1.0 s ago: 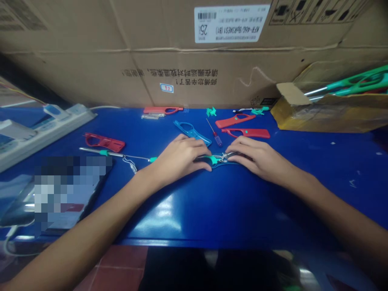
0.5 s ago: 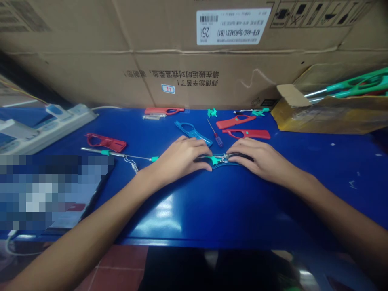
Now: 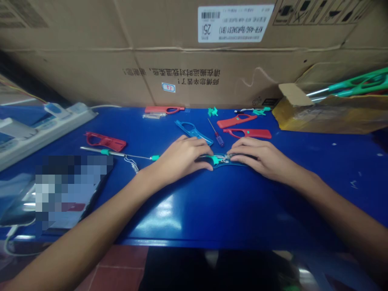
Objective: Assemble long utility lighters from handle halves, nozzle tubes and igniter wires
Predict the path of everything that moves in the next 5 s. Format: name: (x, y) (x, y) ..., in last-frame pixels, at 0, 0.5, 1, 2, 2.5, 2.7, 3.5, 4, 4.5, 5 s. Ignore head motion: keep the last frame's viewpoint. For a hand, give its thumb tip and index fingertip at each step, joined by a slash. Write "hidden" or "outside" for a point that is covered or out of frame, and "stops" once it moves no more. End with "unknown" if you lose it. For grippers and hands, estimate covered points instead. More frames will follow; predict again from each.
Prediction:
left hand: (213, 170)/(212, 158) (213, 170)/(212, 158) (213, 170)/(212, 158) (221, 172)/(225, 160) (221, 172)/(222, 162) (222, 172)/(221, 162) (221, 173)/(220, 163) (221, 172)/(217, 156) (220, 172)/(218, 155) unknown
right hand: (233, 158)/(226, 157) (231, 163)/(226, 159) (227, 161)/(228, 157) (226, 156)/(224, 153) (225, 157)/(224, 153) (226, 158)/(226, 156) (230, 161)/(227, 157) stops

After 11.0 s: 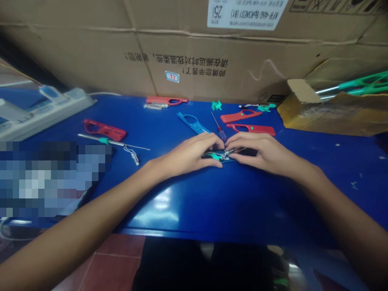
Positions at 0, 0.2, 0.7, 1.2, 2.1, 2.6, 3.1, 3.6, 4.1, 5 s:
blue utility lighter body with green trigger and metal nozzle tube: (216, 157) (217, 157) (216, 157) (216, 155) (222, 154) (222, 155) (224, 156) (222, 157) (216, 156) (217, 158)
blue handle half cover: (195, 124) (195, 124) (195, 124) (195, 124) (195, 124) (195, 124) (195, 124) (203, 131) (202, 127) (250, 123)
clear lighter fuel tank: (238, 150) (238, 150) (239, 153) (237, 155) (245, 154) (243, 156) (246, 156) hidden hidden (240, 157)
left hand: (223, 168)/(224, 151) (223, 168)/(224, 151) (223, 167)/(224, 151) (222, 166)/(221, 150) (221, 164)/(218, 150) (221, 165)/(213, 152) (224, 167)/(215, 154) (199, 133)/(204, 120) (196, 125)/(195, 126) (202, 151)/(202, 152)
right hand: (233, 157)/(225, 153) (232, 157)/(224, 154) (232, 157)/(224, 154) (233, 156)/(224, 152) (239, 159)/(231, 151) (233, 161)/(222, 152) (234, 164)/(226, 156) (230, 166)/(225, 158) (228, 158)/(223, 142) (250, 136)/(246, 115)

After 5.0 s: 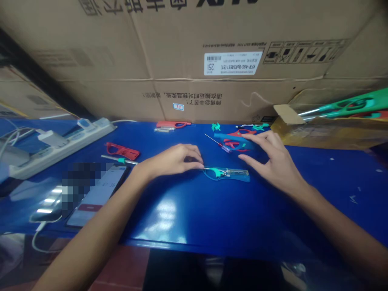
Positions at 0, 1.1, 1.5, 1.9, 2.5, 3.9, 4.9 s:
blue utility lighter body with green trigger and metal nozzle tube: (217, 173) (223, 176) (223, 168) stops
blue handle half cover: (242, 143) (227, 157) (235, 161) (244, 152) (237, 160) (236, 166) (233, 167)
left hand: (204, 167)/(204, 168) (208, 172)/(206, 172) (209, 164)/(206, 164) (209, 164)/(206, 164) (213, 168)/(211, 158) (212, 165)/(211, 161) (211, 166)/(208, 163)
right hand: (244, 153)/(238, 137) (232, 165)/(226, 149) (242, 160)/(235, 157) (242, 161)/(240, 145) (239, 168)/(235, 156) (244, 173)/(237, 163) (242, 174)/(235, 166)

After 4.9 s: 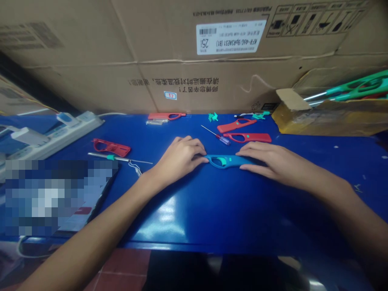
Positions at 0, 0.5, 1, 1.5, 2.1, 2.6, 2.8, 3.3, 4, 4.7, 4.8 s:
blue utility lighter body with green trigger and metal nozzle tube: (222, 162) (224, 163) (223, 160) (220, 152) (228, 158) (256, 131) (272, 121) (258, 133) (242, 151) (237, 142) (238, 143)
blue handle half cover: (232, 161) (233, 161) (231, 157) (228, 153) (233, 158) (264, 135) (275, 135) (262, 145) (245, 169) (240, 151) (242, 149)
left hand: (208, 160)/(205, 157) (209, 162)/(206, 160) (209, 161)/(204, 159) (210, 154)/(215, 145) (220, 154)/(227, 148) (215, 146)/(217, 135) (214, 146)/(218, 138) (234, 167)/(234, 151) (254, 213)/(252, 148) (245, 183)/(234, 134) (219, 153)/(215, 134)
right hand: (241, 167)/(234, 159) (241, 166)/(235, 159) (239, 159)/(233, 153) (232, 158)/(232, 155) (236, 158)/(237, 155) (249, 134)/(262, 151) (276, 110)/(264, 142) (260, 121)/(253, 144) (240, 145)/(235, 171) (245, 136)/(240, 168) (243, 138)/(244, 162)

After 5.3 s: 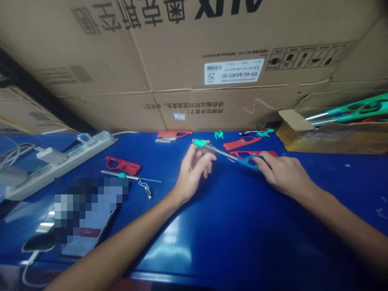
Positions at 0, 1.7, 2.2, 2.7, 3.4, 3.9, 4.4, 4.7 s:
blue utility lighter body with green trigger and metal nozzle tube: (244, 161) (232, 168) (228, 177) (219, 183) (217, 185) (218, 185) (212, 176) (213, 171)
blue handle half cover: (252, 162) (242, 173) (239, 189) (216, 196) (215, 196) (217, 197) (215, 185) (219, 177)
left hand: (211, 152)/(211, 143) (228, 167)/(230, 158) (238, 171)/(232, 178) (235, 172)/(231, 181) (233, 175)/(229, 175) (231, 175)/(230, 170) (222, 158)/(218, 163) (223, 159)/(215, 150)
right hand: (254, 159)/(256, 162) (235, 185)/(234, 157) (285, 172)/(272, 160) outside/(387, 204) outside/(353, 187) unknown

